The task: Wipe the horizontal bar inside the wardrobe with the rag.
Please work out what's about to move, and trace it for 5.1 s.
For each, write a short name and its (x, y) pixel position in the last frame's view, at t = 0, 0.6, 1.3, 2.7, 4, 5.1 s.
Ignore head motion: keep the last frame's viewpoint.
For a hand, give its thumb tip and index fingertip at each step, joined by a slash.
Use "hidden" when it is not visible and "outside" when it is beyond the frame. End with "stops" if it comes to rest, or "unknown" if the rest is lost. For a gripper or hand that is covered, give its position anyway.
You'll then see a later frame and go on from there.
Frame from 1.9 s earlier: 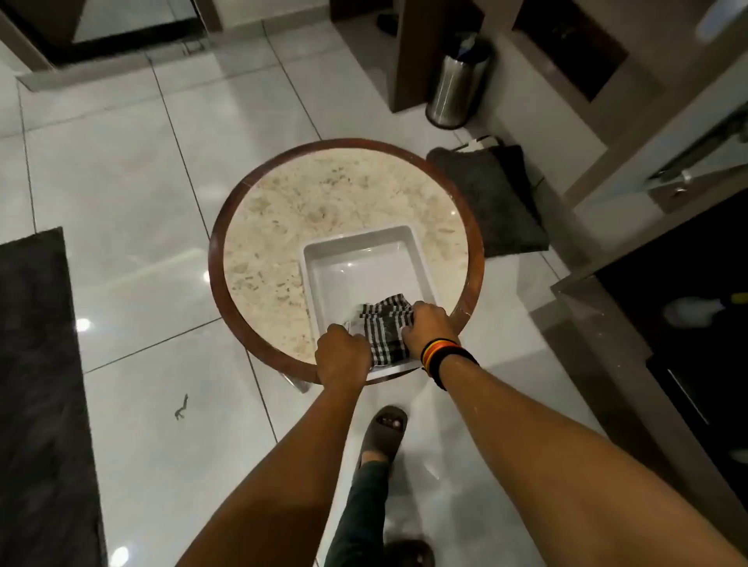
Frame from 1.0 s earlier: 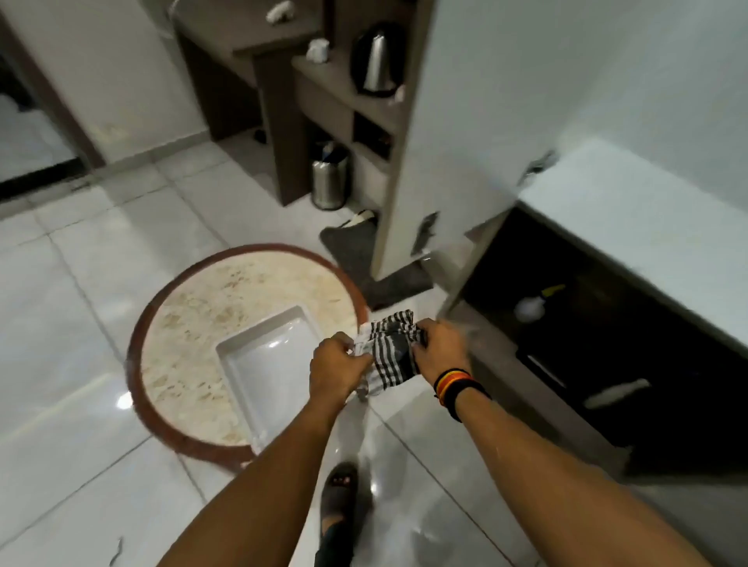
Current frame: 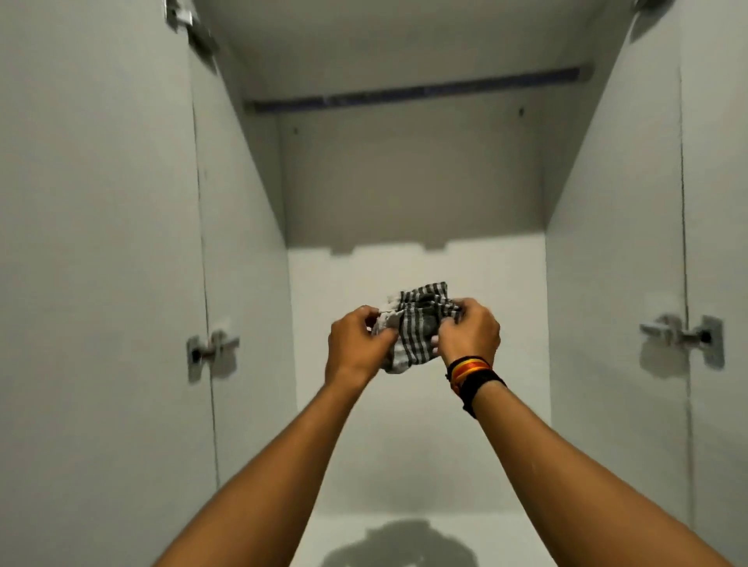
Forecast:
black and white checkered rag: (415, 327) (466, 81) (399, 71) (431, 90) (402, 101) outside
left hand: (395, 328)/(388, 321) (420, 142)/(406, 120) (381, 122)/(370, 101) (424, 99)/(419, 99) (398, 104)/(402, 95) outside
right hand: (453, 324)/(446, 307) (482, 100)/(497, 45) (382, 107)/(383, 61) (435, 106)/(447, 60) (406, 81)/(393, 99) (418, 549)/outside

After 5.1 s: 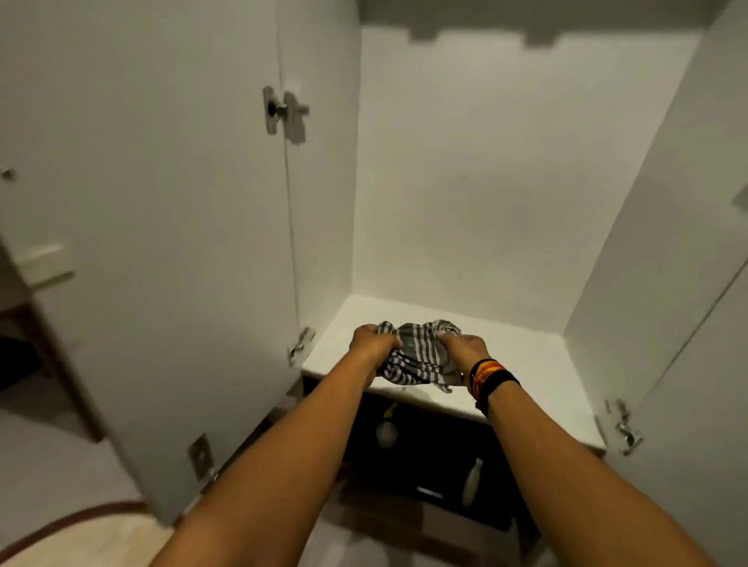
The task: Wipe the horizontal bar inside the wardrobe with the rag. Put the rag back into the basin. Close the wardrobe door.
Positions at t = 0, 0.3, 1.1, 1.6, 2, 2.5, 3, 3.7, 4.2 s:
black and white checkered rag: (417, 353) (353, 521) outside outside hidden hidden hidden hidden hidden
brown wardrobe door with white inner face: (701, 421) (701, 421) (701, 421) (701, 421) (701, 421) (701, 421) outside (700, 121) (681, 136)
left hand: (401, 349)/(393, 343) (325, 494)/(316, 472) outside outside/(257, 513) (423, 337)/(425, 279) outside unknown
right hand: (434, 337)/(438, 354) (372, 469)/(385, 483) outside outside/(309, 518) (456, 352)/(490, 300) unknown

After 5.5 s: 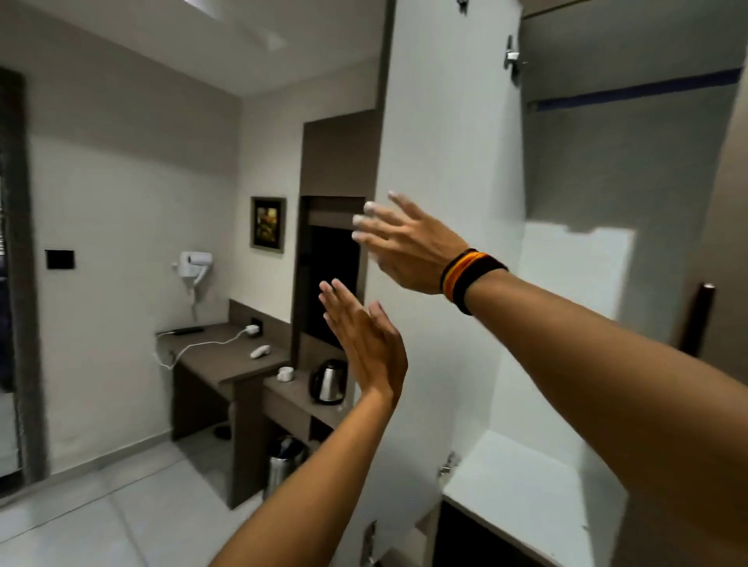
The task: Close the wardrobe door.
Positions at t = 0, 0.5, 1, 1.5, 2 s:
brown wardrobe door with white inner face: (432, 316) (431, 318) (529, 302) (543, 289) (540, 295)
left hand: (371, 300)/(334, 284) (355, 301)/(381, 319) (566, 338)/(575, 356) (637, 323)/(636, 343) (632, 330)/(629, 339)
right hand: (375, 251)/(363, 233) (352, 273)/(362, 263) (563, 315)/(578, 308) (633, 308)/(647, 251) (632, 308)/(645, 253)

